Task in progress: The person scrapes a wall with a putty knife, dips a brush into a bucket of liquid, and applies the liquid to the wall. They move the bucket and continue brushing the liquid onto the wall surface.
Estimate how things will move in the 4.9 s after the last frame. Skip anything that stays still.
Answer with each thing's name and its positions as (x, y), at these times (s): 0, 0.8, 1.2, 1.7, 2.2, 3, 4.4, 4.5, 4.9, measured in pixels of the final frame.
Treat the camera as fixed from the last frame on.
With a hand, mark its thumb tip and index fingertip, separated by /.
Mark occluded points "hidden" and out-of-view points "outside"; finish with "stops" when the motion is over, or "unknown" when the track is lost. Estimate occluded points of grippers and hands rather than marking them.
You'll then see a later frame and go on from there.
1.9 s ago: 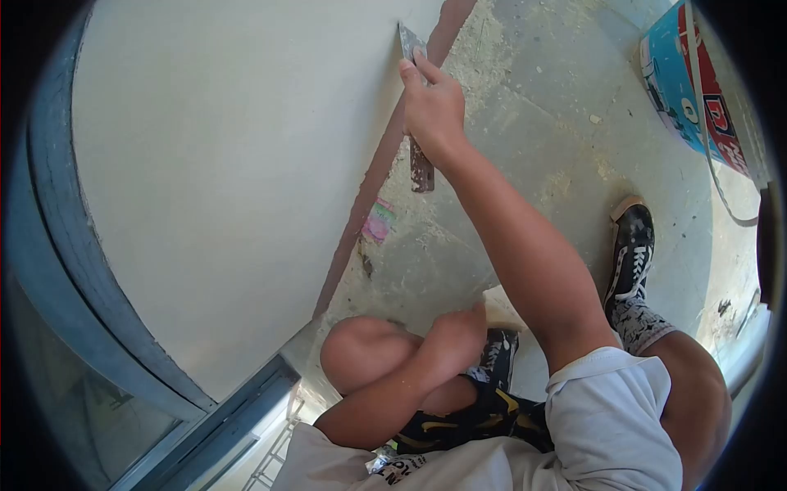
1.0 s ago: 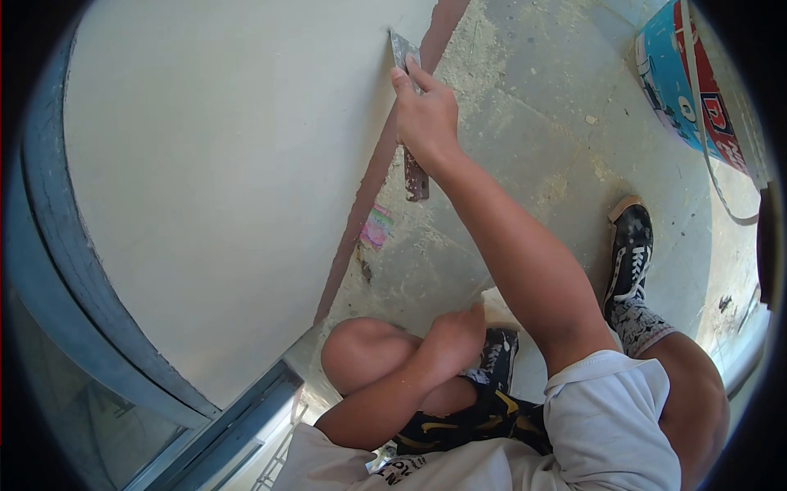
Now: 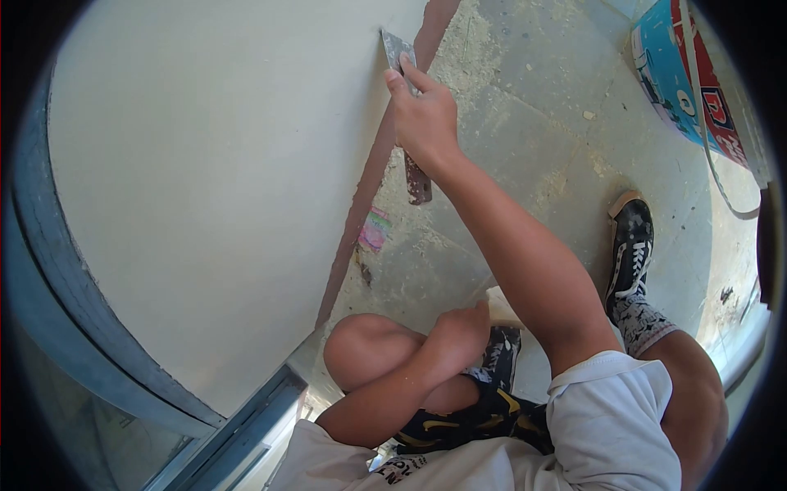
putty knife with brown handle: (409, 113) (596, 167) stops
wide paint brush with red-tipped handle: (498, 308) (513, 204) (680, 292) hidden hidden (737, 106) hidden (721, 94) (723, 91)
blue and red paint bucket: (696, 81) (696, 81) (696, 81) hidden hidden (746, 178) (741, 161) (742, 156) (743, 147)
left hand: (478, 322)/(475, 318) (495, 257)/(484, 246) (666, 382)/(663, 366) unknown
right hand: (391, 75)/(404, 63) (614, 204)/(612, 179) (675, 329)/(671, 288) unknown

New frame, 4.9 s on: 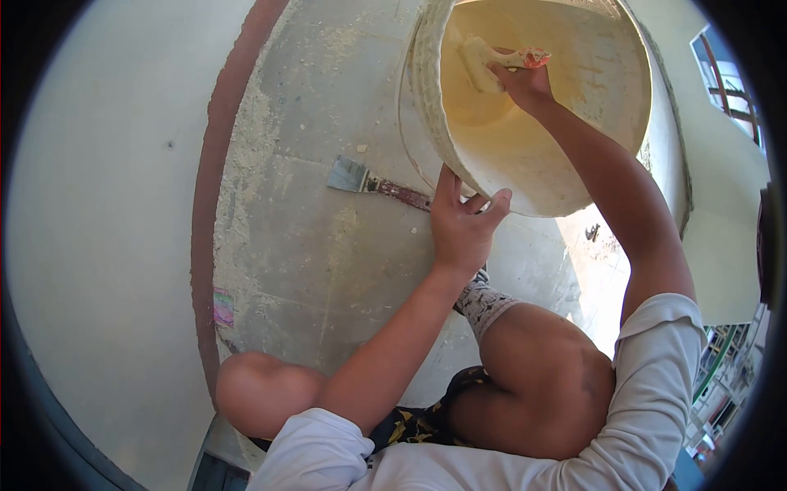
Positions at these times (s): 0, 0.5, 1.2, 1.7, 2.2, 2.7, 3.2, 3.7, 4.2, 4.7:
wide paint brush with red-tipped handle: (496, 60) (600, 69) (653, 68) (580, 51) (606, 44) (568, 41) (639, 71) (252, 146) (195, 163) (220, 145)
blue and red paint bucket: (529, 98) (535, 74) (505, 64) stops
left hand: (504, 193)/(475, 152) (536, 157)/(503, 123) (505, 214)/(462, 159) (377, 314)/(367, 269) (376, 310)/(367, 268) (375, 318)/(364, 290) (374, 283)/(359, 273) (414, 428)/(415, 401) (406, 407)/(394, 391) (376, 401)/(376, 377)
right hand: (489, 63)/(492, 50) (599, 65)/(596, 48) (658, 74)/(654, 66) (566, 51)/(569, 31) (590, 36)/(594, 24) (549, 42)/(551, 20) (637, 57)/(635, 61) (237, 144)/(250, 107) (175, 162)/(186, 128) (207, 147)/(228, 108)

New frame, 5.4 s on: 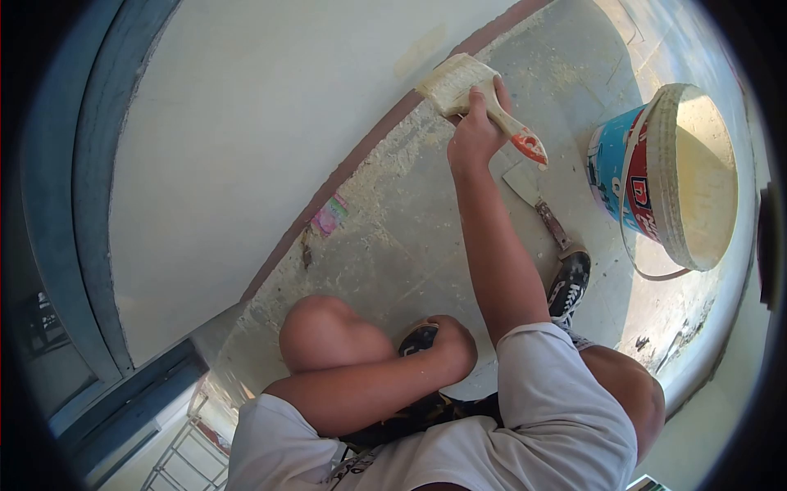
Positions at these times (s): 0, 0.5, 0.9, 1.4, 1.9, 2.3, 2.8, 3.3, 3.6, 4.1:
wide paint brush with red-tipped handle: (480, 97) (453, 66) (493, 103) (469, 85) (486, 92) (459, 77) (480, 93) (472, 90) (459, 75) (490, 73)
left hand: (449, 356)/(449, 346) (453, 352)/(451, 340) (444, 353)/(449, 340) (446, 350)/(445, 339) (451, 347)/(453, 334) (461, 341)/(462, 326) (453, 345)/(457, 331) (445, 347)/(448, 333) stops
right hand: (476, 89)/(495, 77) (440, 50)/(463, 36) (496, 100)/(516, 89) (462, 77)/(483, 62) (482, 85)/(501, 73) (449, 61)/(472, 47) (473, 85)/(497, 73) (462, 82)/(487, 70) (451, 64)/(477, 49) (483, 63)/(514, 48)

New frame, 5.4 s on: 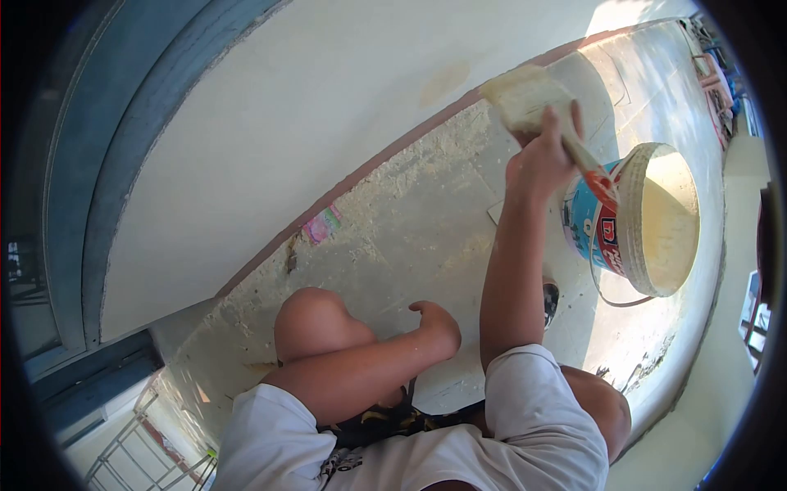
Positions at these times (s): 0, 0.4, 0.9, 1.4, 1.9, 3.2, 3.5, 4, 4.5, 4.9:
wide paint brush with red-tipped handle: (550, 117) (493, 113) (610, 78) hidden (711, 334) hidden hidden hidden hidden (696, 52)
blue and red paint bucket: (636, 218) (636, 218) (636, 218) (636, 218) (636, 218) (696, 169) (691, 147) (691, 134) stops
left hand: (434, 346)/(433, 333) (432, 348)/(431, 335) (438, 339)/(433, 328) (507, 267)/(502, 256) (566, 278)/(556, 280) (722, 176)/(711, 168) (717, 152)/(705, 146) (716, 141)/(706, 136) (702, 131)/(694, 133) (712, 136)/(698, 135)
right hand: (551, 109)/(571, 100) (491, 105)/(510, 97) (620, 66)/(635, 58) unknown

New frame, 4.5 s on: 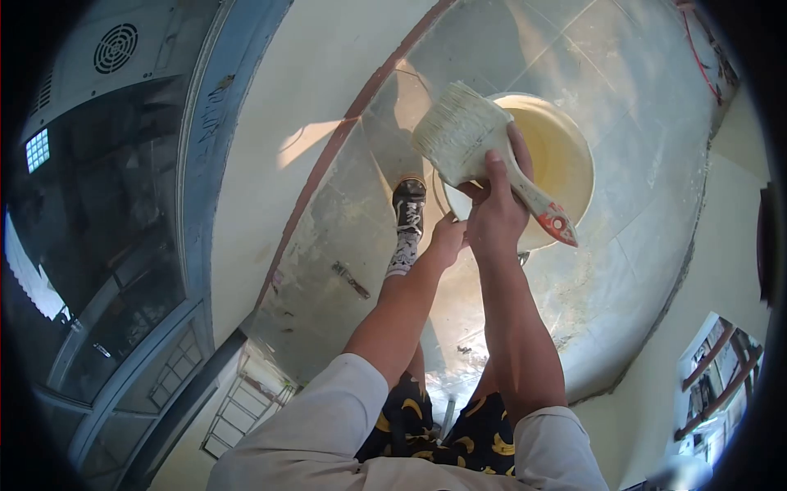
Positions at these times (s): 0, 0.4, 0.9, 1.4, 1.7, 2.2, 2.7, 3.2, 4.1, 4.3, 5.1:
wide paint brush with red-tipped handle: (489, 153) (425, 103) (357, 53) (382, 64) (372, 54) (385, 60) (454, 83) outside outside outside outside
left hand: (472, 215)/(474, 208) (462, 240)/(459, 224) (370, 320)/(358, 283) (367, 313)/(358, 285) (366, 312)/(357, 287) (368, 314)/(359, 287) (375, 313)/(366, 290) (370, 303)/(363, 285) (368, 295)/(361, 277) stops
right hand: (494, 154)/(508, 128) (425, 100)/(445, 88) (353, 48)/(368, 34) (377, 56)/(394, 45) (360, 49)/(375, 37) (377, 56)/(395, 42) (448, 81)/(470, 71) outside outside outside outside

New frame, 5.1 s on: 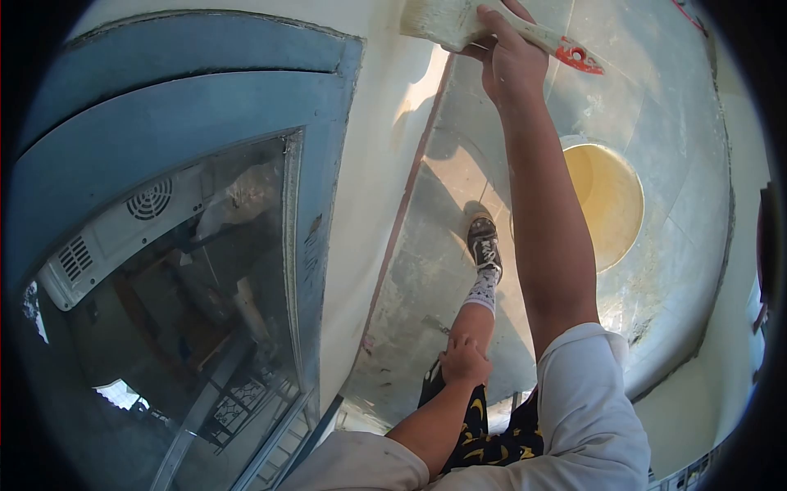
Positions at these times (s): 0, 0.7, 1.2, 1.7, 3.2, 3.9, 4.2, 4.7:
wide paint brush with red-tipped handle: (486, 25) (625, 151) (584, 213) (554, 175) (589, 193) (598, 238) (607, 248) (617, 213)
left hand: (481, 357)/(471, 342) (487, 360)/(476, 344) (501, 369)/(489, 354) (499, 367)/(488, 351) (495, 362)/(486, 349) (493, 360)/(484, 350) stops
right hand: (484, 10)/outside (643, 160)/(646, 127) (575, 209)/(583, 197) (549, 179)/(550, 163) (582, 192)/(590, 183) (594, 241)/(603, 225) (610, 254)/(618, 239) (634, 221)/(623, 192)

